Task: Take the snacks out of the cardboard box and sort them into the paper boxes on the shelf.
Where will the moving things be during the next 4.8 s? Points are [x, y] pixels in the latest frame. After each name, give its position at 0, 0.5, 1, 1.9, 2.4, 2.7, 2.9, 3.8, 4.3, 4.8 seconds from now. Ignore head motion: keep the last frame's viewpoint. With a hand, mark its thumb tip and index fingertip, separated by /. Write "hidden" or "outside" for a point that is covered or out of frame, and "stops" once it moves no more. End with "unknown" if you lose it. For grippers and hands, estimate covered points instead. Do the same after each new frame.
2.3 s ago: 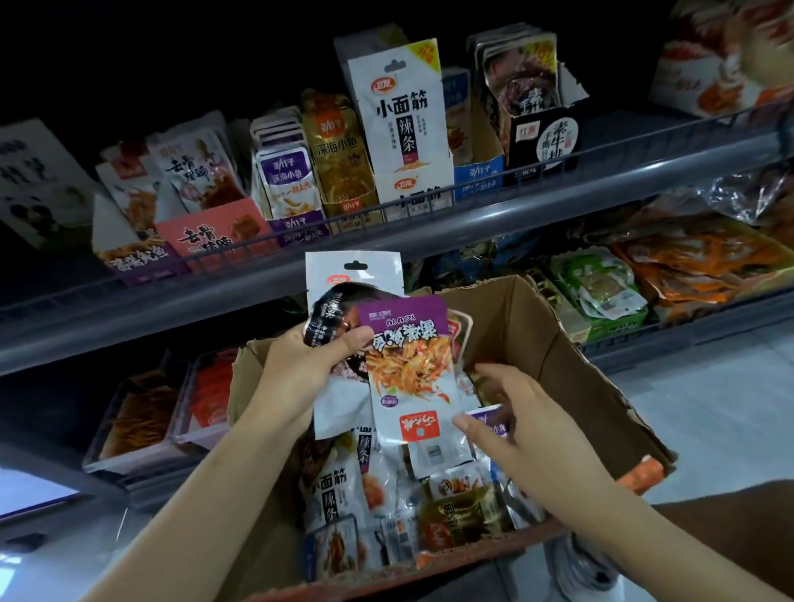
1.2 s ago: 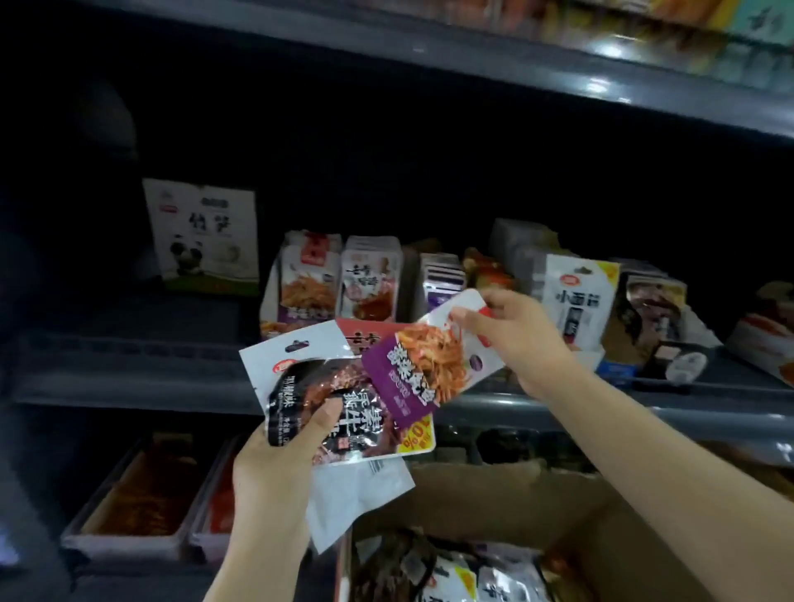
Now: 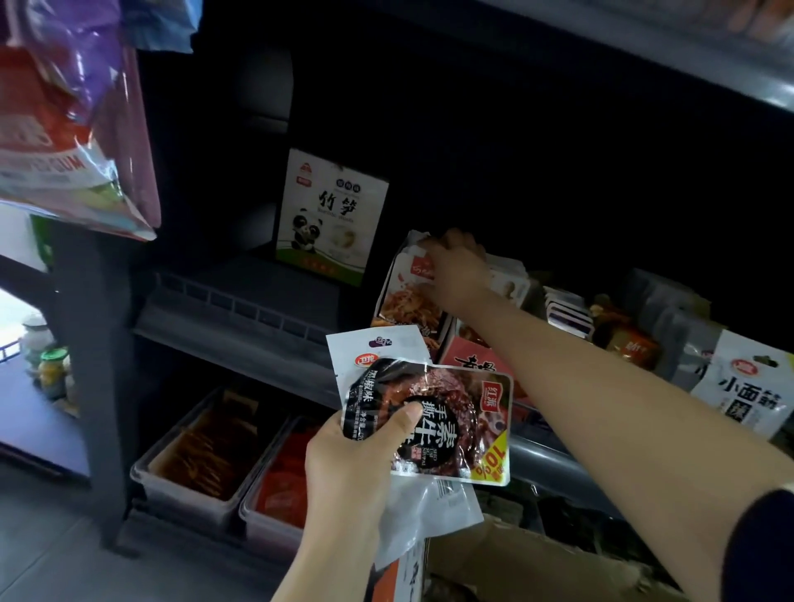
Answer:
dark vegetarian steak packet: [428, 420] [441, 428] [439, 430] [470, 430] [634, 439] [692, 516] [744, 569] outside outside outside
white spicy gluten strip packet: [403, 444] [419, 455] [420, 461] [454, 458] [613, 501] [650, 567] outside outside outside outside
left hand: [417, 404]/[399, 410] [437, 417]/[414, 416] [431, 419]/[407, 425] [467, 418]/[445, 416] [599, 473]/[586, 446] [575, 436]/[626, 479] [612, 491]/[648, 516] outside outside outside
right hand: [417, 282]/[422, 236] [469, 311]/[461, 273] [469, 324]/[468, 305] [496, 328]/[491, 340] [685, 437]/[677, 438] [765, 509]/[778, 517] outside outside outside outside

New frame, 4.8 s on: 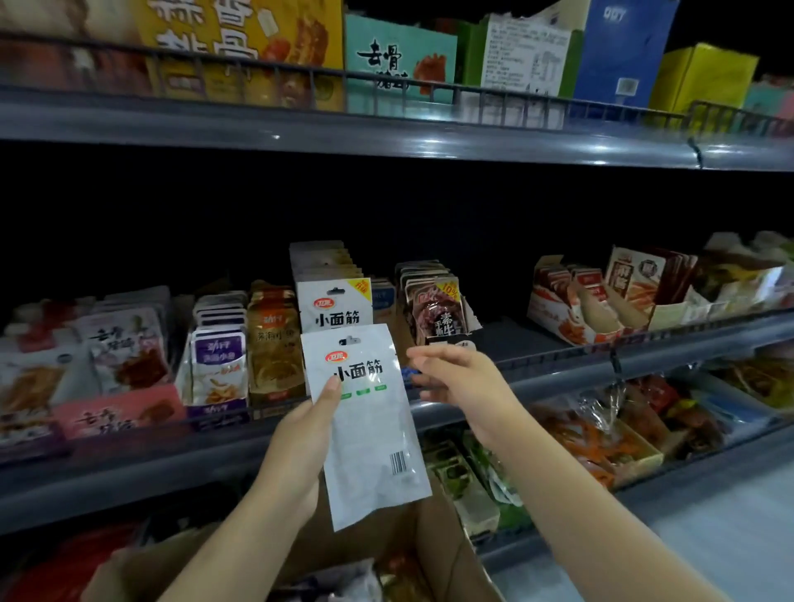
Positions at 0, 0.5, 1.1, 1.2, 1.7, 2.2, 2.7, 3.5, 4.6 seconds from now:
white spicy gluten strip packet: [365, 422] [305, 493] [272, 445] [292, 411] [317, 303] [330, 317] [337, 337] stops
left hand: [342, 373]/[357, 381] [263, 462]/[239, 424] [268, 454]/[268, 432] [280, 427]/[280, 408] [311, 317]/[309, 312] [312, 328]/[313, 327] [320, 347]/[312, 339] outside/[342, 592] outside/[357, 587]
right hand: [416, 358]/[406, 350] [339, 468]/[326, 466] [309, 437]/[296, 399] [334, 424]/[345, 367] [374, 333]/[370, 327] [361, 356]/[362, 355] [362, 345]/[371, 341] outside outside

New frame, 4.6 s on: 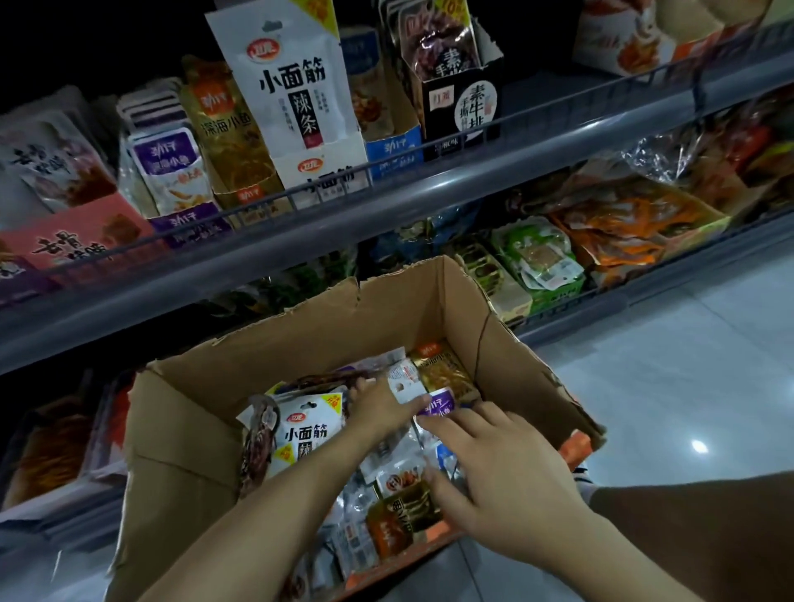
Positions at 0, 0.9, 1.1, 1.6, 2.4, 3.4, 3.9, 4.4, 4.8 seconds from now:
small purple-topped fish snack packet: [439, 422] [431, 404] [422, 391] [361, 384] [353, 378] [363, 360] [374, 360] [352, 349] [312, 332]
small blue-topped fish snack packet: hidden hidden hidden hidden hidden [346, 389] [337, 374] [311, 363] [272, 345]
white spicy gluten strip packet: [391, 444] [388, 432] [389, 397] [302, 408] [289, 440] [271, 440] [260, 433] [233, 425] [148, 418]
pink and white pork trotter packet: hidden hidden hidden hidden hidden [254, 366] [241, 365] [240, 343] [198, 326]
left hand: [430, 397]/[395, 369] [420, 390]/[404, 381] [395, 366]/[387, 368] [311, 361]/[305, 366] [294, 353]/[318, 357] [332, 380]/[312, 359] [325, 372]/[308, 354] [330, 363]/[301, 337] [285, 344]/[261, 324]
right hand: [422, 467]/[412, 416] [426, 464]/[413, 419] [431, 463]/[410, 407] [384, 406]/[426, 306] [346, 406]/[365, 389] [381, 364]/[369, 367] [381, 364]/[391, 372] [348, 365]/[366, 362] [320, 344]/[334, 333]

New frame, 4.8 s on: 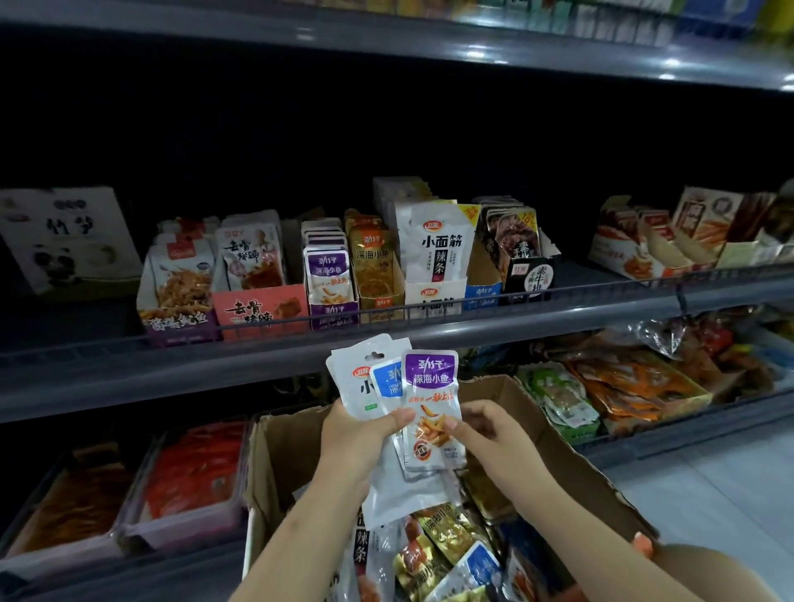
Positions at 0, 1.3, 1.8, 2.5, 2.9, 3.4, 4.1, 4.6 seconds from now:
small purple-topped fish snack packet: [432, 410] [336, 268] [336, 284] [330, 276] stops
small blue-topped fish snack packet: [402, 413] [300, 352] [305, 350] [385, 359] [481, 327] [509, 231] [481, 229] [481, 229]
white spicy gluten strip packet: [392, 432] [289, 380] [294, 379] [370, 385] [400, 388] [422, 338] [431, 250] [432, 251]
pink and white pork trotter packet: [350, 387] hidden hidden hidden [350, 339] [374, 289] [396, 209] [397, 208]
left hand: [415, 414]/[393, 396] [299, 346]/[278, 338] [301, 344]/[280, 338] [371, 357]/[365, 339] [397, 365]/[388, 352] [421, 316]/[413, 305] [430, 229]/[423, 218] [430, 230]/[422, 218]
right hand: [444, 419]/[448, 414] [340, 246]/[339, 233] [339, 271]/[340, 236] [375, 338]/[379, 309] [477, 302]/[472, 272] [518, 211]/[522, 199] [476, 225]/[476, 218] [469, 220]/[464, 211]

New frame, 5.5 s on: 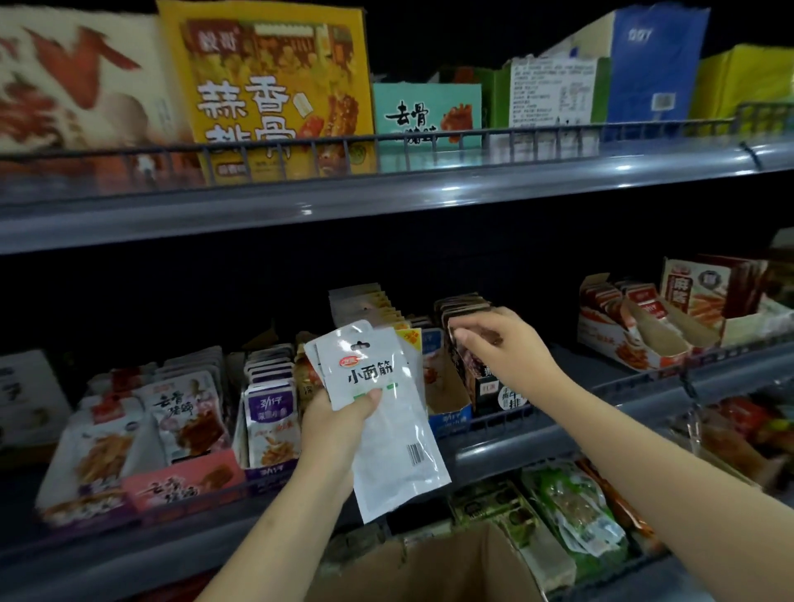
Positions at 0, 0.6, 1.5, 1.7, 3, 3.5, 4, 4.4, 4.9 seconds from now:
white spicy gluten strip packet: [382, 421] outside [309, 520] [282, 561] [384, 362] [362, 368] [368, 372] [374, 371] [383, 384]
pink and white pork trotter packet: [333, 372] [224, 534] [219, 576] [226, 579] [293, 503] stops
left hand: [380, 393]/[372, 379] [299, 567]/[290, 529] [222, 556]/[237, 537] [243, 558]/[254, 533] [314, 498]/[309, 477] stops
right hand: [456, 329]/[446, 321] [318, 534]/[318, 467] [345, 472]/[330, 483] [309, 508]/[297, 503] [402, 366]/[404, 354] [375, 380]/[390, 371] [384, 388]/[399, 384] [396, 385]/[403, 382] [390, 396]/[399, 390]

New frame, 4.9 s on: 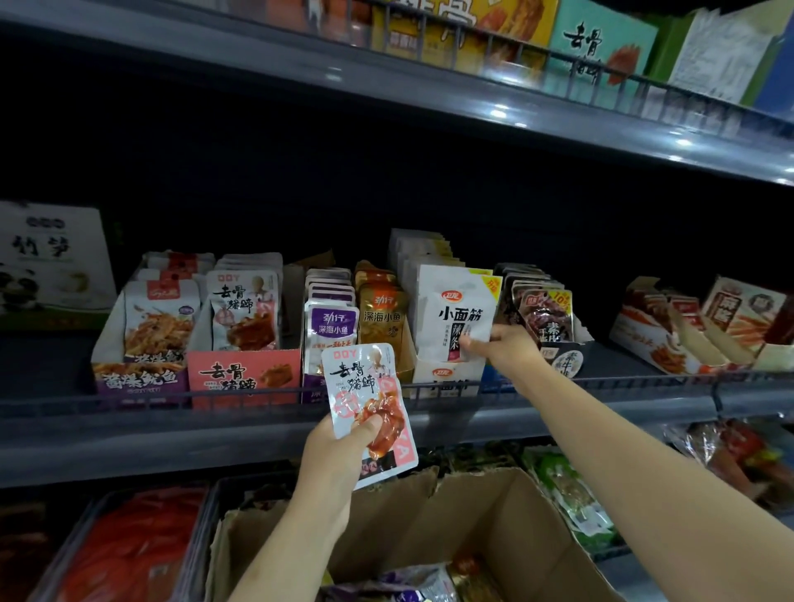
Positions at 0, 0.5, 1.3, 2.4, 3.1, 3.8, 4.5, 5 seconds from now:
pink and white pork trotter packet: [370, 413] [372, 414] [372, 410] [250, 296] [243, 318] [243, 307] stops
left hand: [383, 415]/[373, 398] [387, 415]/[379, 398] [380, 423]/[373, 407] [265, 413]/[240, 334] [262, 432]/[248, 351] [309, 499]/[313, 433] outside outside
right hand: [457, 336]/[462, 334] [477, 332]/[487, 332] [386, 363]/[382, 358] [268, 267]/[276, 259] [263, 302]/[279, 264] [365, 506]/[361, 449] outside outside

